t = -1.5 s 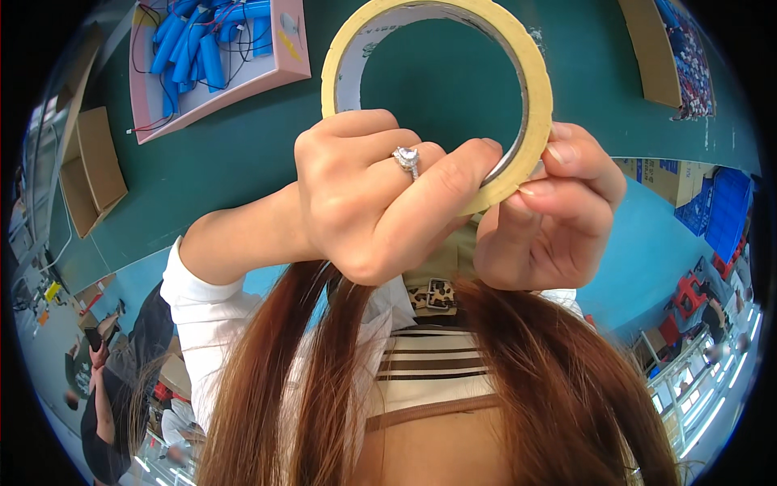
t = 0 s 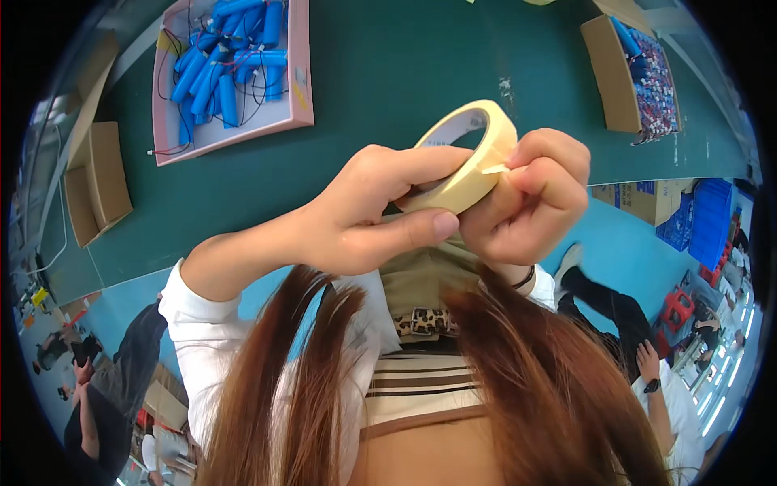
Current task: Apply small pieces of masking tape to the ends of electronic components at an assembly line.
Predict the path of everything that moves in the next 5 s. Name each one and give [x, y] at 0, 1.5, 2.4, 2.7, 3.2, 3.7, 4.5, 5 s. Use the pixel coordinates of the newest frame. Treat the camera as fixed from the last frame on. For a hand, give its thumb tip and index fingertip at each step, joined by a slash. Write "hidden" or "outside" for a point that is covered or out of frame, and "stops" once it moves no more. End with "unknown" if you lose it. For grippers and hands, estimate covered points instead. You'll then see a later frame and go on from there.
yellow masking tape roll: [459, 158] [412, 63] stops
small piece of masking tape: [495, 169] [662, 18] [669, 18] hidden [503, 53] [596, 131] [580, 185] [568, 202]
blue battery with wires: hidden [623, 31] [625, 44] [687, 42] [448, 145] [478, 116] [515, 188] [521, 199]
left hand: [452, 226]/[487, 172] [426, 120]/[456, 109] [496, 175]/[531, 181] [479, 157]/[516, 154] [457, 100]/[471, 106] [492, 138]/[508, 135] [516, 208]/[539, 179] [525, 232]/[542, 193]
right hand: [501, 159]/[517, 166] [641, 41]/[651, 42] [652, 48]/[660, 47] unknown

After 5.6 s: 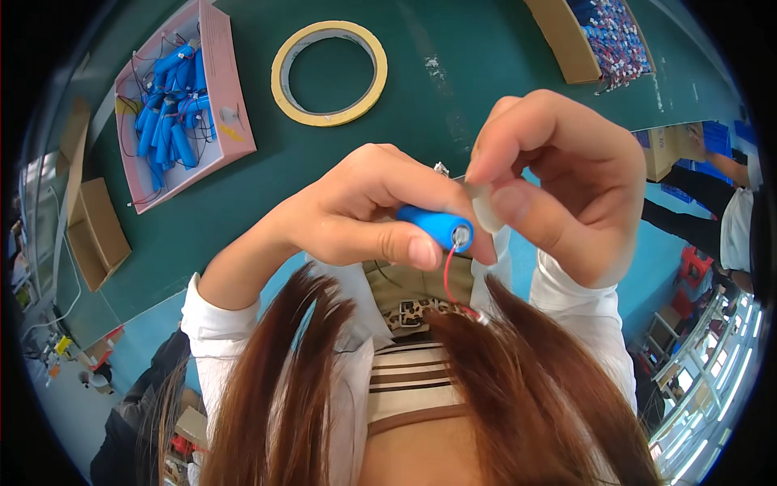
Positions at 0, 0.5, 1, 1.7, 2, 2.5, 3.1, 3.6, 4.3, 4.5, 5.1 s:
small piece of masking tape: [484, 209] [452, 237] [446, 239] [446, 243] [448, 243] [451, 228] [414, 185] [387, 155] [362, 126] [345, 131] [408, 116]
blue battery with wires: [437, 227] [431, 226] [427, 231] [429, 235] [430, 233] [431, 230] [411, 209] [384, 167] [362, 137] [346, 144] [405, 126]
left hand: [445, 261]/[476, 241] [416, 240]/[468, 243] [409, 242]/[457, 251] [410, 244]/[461, 253] unknown
right hand: [506, 200]/[487, 175] [468, 228]/[459, 207] [461, 226]/[449, 210] [462, 226]/[446, 214] [469, 225]/[449, 215] [461, 233]/[451, 207] [428, 220]/[430, 176] [405, 175]/[374, 130] [384, 164]/[380, 94] [374, 162]/[359, 103] [427, 126]/[393, 102]

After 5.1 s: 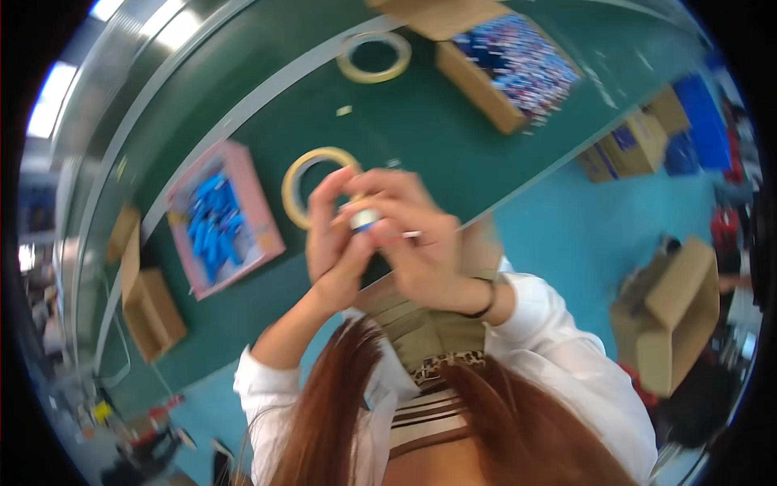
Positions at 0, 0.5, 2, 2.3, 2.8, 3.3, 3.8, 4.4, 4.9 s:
yellow masking tape roll: [323, 187] [323, 187] [323, 187] [323, 187] [323, 187] [323, 187] [323, 187] [318, 192] [387, 233]
small piece of masking tape: [364, 219] [391, 229] [369, 208] [353, 207] [365, 177] [341, 174] [224, 188] hidden hidden
blue battery with wires: [364, 226] [373, 231] [354, 218] [339, 221] [350, 197] [333, 193] [216, 212] hidden hidden
left hand: [373, 232]/[346, 170] [377, 241]/[377, 212] [366, 232]/[360, 204] [358, 228]/[351, 203] [369, 208]/[356, 188] [353, 201]/[337, 187] [233, 212]/[210, 207] [339, 246]/[316, 214] [402, 267]/[387, 253]
right hand: [371, 224]/[352, 213] [417, 192]/[381, 164] [373, 234]/[378, 217] [354, 222]/[349, 199] [359, 196]/[356, 171] [345, 186]/[339, 173] [375, 205]/[361, 138] [409, 189]/[395, 173] [410, 247]/[413, 223]

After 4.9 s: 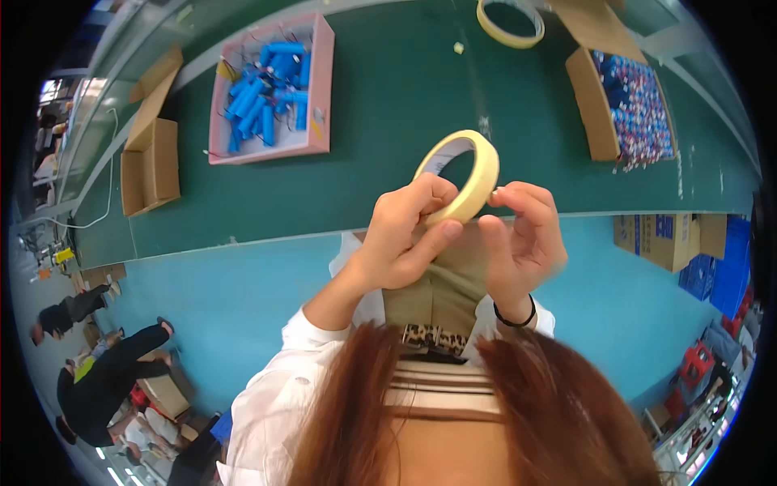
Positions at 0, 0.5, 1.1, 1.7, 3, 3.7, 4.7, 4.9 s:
yellow masking tape roll: [455, 182] [446, 218] [433, 230] [436, 238] [441, 237] [439, 238] [456, 240] [473, 241]
left hand: [457, 224]/[450, 202] [468, 273]/[472, 237] [458, 281]/[466, 249] [462, 285]/[469, 253] [466, 281]/[477, 251] [465, 282]/[472, 253] [473, 301]/[493, 247] [477, 298]/[494, 243]
right hand: [481, 209]/[500, 188] [470, 263]/[484, 256] [472, 283]/[494, 278] [480, 282]/[496, 276] [484, 277]/[503, 272] [485, 278]/[501, 273] [500, 263]/[505, 269] [500, 260]/[511, 271]

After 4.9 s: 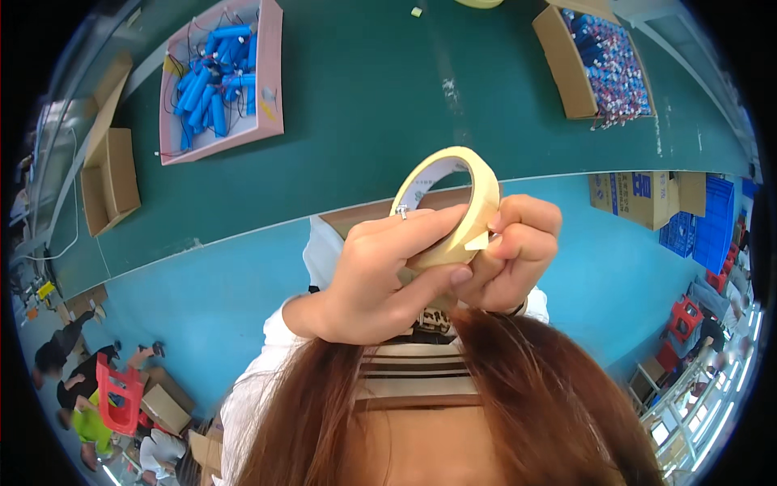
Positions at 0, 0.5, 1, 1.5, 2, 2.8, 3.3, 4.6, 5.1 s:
yellow masking tape roll: [444, 209] [457, 185] [391, 75] [386, 79] stops
small piece of masking tape: [478, 242] [534, 236] [631, 143] [608, 14] [586, 3] outside outside [487, 57] [507, 80]
blue battery with wires: hidden hidden hidden hidden hidden [593, 24] [498, 56] [436, 73] [428, 92]
blue battery with wires: hidden hidden hidden hidden hidden [600, 40] [504, 82] [477, 92] [478, 100]
left hand: [456, 272]/[468, 210] [461, 244]/[461, 182] [394, 129]/[406, 99] [373, 146]/[376, 112] [374, 149]/[378, 118] [362, 143]/[366, 124] [437, 67]/[451, 41] [424, 79]/[442, 53] [437, 108]/[459, 74]
right hand: [476, 227]/[490, 238] [545, 226]/[539, 219] [637, 136]/[659, 133] [582, 38]/[592, 31] [567, 38]/[573, 41] [630, 22]/[630, 22] [575, 53]/[574, 53] [466, 107]/[472, 91] [497, 108]/[519, 67]

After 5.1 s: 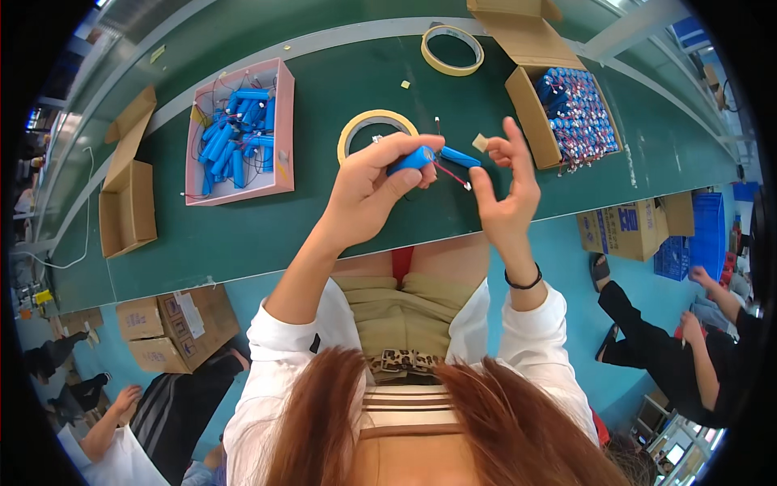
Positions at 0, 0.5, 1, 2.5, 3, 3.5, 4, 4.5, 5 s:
small piece of masking tape: [481, 143] [495, 206] [468, 204] [457, 205] [475, 229] [461, 219] [451, 223] stops
blue battery with wires: [413, 160] [444, 200] [442, 205] [445, 209] [442, 227] [440, 214] [436, 219] stops
left hand: [420, 174]/[437, 144] [442, 201]/[456, 192] [444, 214]/[451, 194] [436, 222]/[453, 198] [434, 228]/[449, 215] [429, 213]/[446, 201] [427, 216]/[448, 204] stops
right hand: [473, 169]/[491, 130] [490, 214]/[503, 204] [477, 209]/[486, 196] [465, 199]/[465, 185] [476, 222]/[484, 223] [477, 211]/[472, 213] [465, 215]/[467, 218] [460, 220]/[467, 223] [457, 225]/[469, 223]

